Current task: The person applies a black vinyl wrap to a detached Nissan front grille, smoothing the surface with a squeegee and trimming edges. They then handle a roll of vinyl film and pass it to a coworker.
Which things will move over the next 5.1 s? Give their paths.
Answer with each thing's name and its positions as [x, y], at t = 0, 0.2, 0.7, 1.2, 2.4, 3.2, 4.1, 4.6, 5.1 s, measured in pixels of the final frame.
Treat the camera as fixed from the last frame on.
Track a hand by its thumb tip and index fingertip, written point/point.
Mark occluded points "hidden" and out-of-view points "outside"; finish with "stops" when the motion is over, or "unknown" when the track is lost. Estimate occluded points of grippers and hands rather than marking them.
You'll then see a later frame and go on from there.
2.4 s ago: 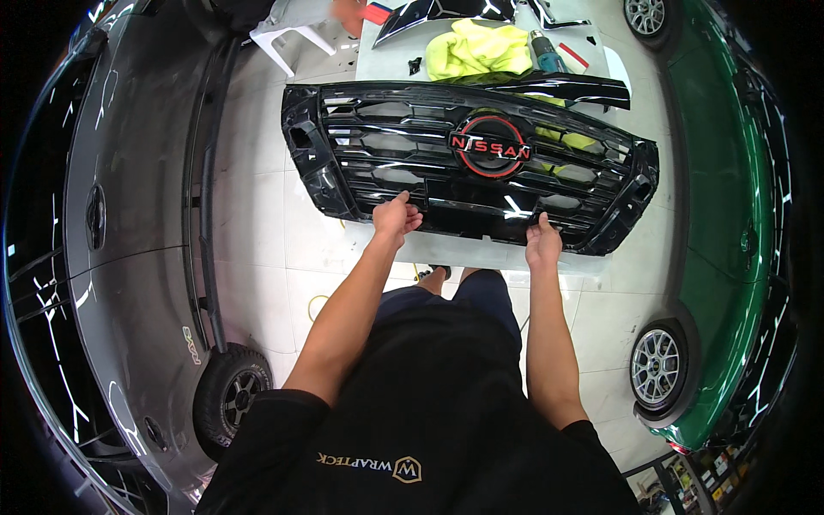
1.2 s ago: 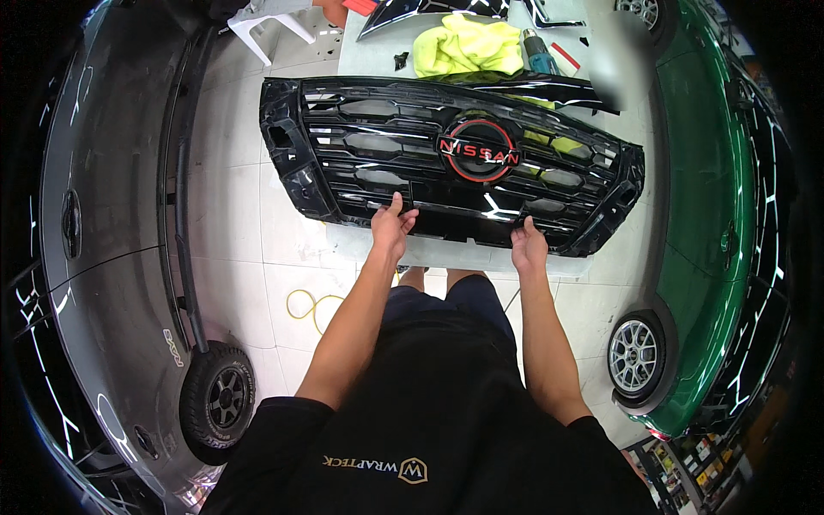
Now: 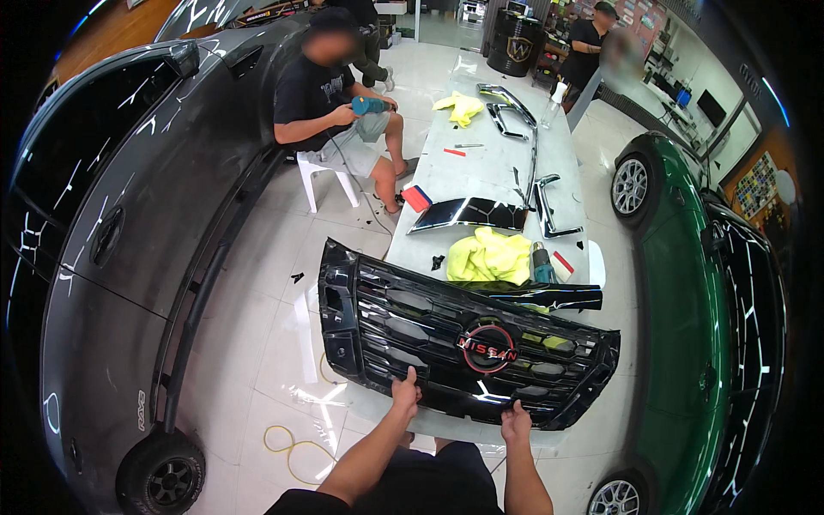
left hand: [412, 365]/[411, 372] [413, 365]/[412, 372] [409, 364]/[411, 372] [390, 362]/[403, 369] [375, 367]/[381, 381] [647, 380]/[643, 381] [623, 263]/[618, 270] [629, 150]/[624, 151] [607, 152]/[601, 155]
right hand: [517, 400]/[520, 397] [517, 400]/[517, 400] [518, 401]/[516, 400] [511, 399]/[513, 397] [547, 437]/[539, 433] [647, 416]/[646, 416] [660, 226]/[658, 228] [646, 100]/[643, 97] [630, 84]/[627, 79]

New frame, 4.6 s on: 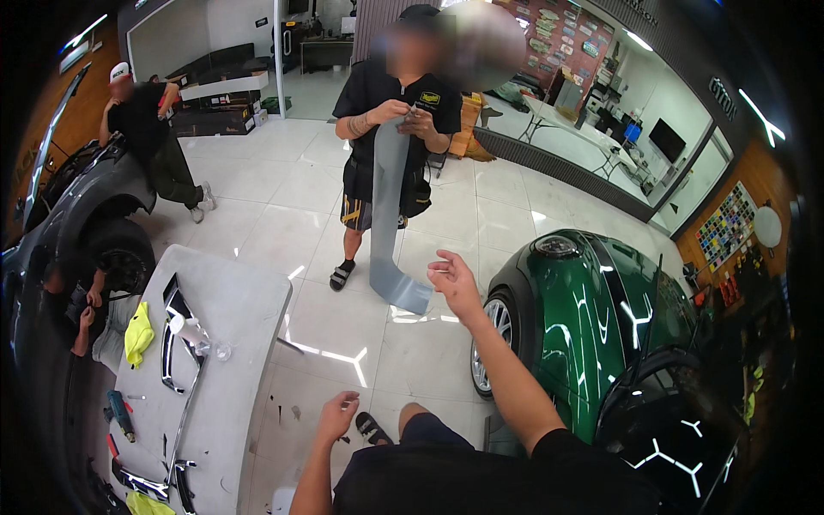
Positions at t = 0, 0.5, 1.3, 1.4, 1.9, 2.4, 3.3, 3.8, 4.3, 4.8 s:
left hand: [356, 404]/[354, 397] [312, 402]/[308, 402] [314, 449]/[316, 450] [319, 464]/[319, 464] [344, 416]/[344, 419] [328, 445]/[330, 447] [353, 263]/[340, 244] [403, 193]/[387, 174] [408, 307]/[396, 306] [401, 295]/[391, 291]
right hand: [429, 274]/[437, 256] [410, 220]/[418, 198] [404, 182]/[416, 173] [402, 178]/[412, 171] [388, 185]/[397, 179] [377, 208]/[394, 182] [438, 141]/[438, 106] [425, 135]/[426, 103] [389, 167]/[386, 153] [406, 164]/[401, 166]

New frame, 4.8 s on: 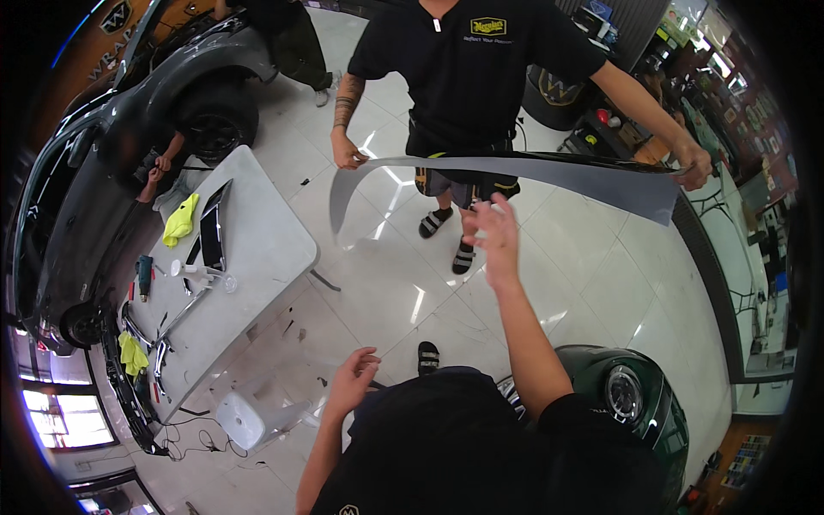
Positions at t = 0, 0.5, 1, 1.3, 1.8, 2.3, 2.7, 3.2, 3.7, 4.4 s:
long black vinyl film strip with grey backing: [483, 165] [454, 183] [432, 211] [416, 234] [388, 215] [388, 245] [358, 254] [332, 268] [337, 291] [329, 299]
left hand: [374, 366]/[374, 351] [404, 354]/[407, 335] [445, 341]/[436, 318] [383, 349]/[373, 356] [282, 446]/[284, 435] [256, 479]/[258, 467] [214, 481]/[213, 472] [244, 501]/[240, 492] [217, 491]/[218, 490] [193, 469]/[194, 462]
right hand: [486, 209]/[492, 198] [573, 255]/[581, 251] [466, 324]/[473, 312] [395, 391]/[404, 373] [360, 404]/[352, 388] [264, 447]/[254, 427] [230, 458]/[221, 441] [256, 469]/[252, 457] [232, 471]/[233, 466] [204, 467]/[205, 460]

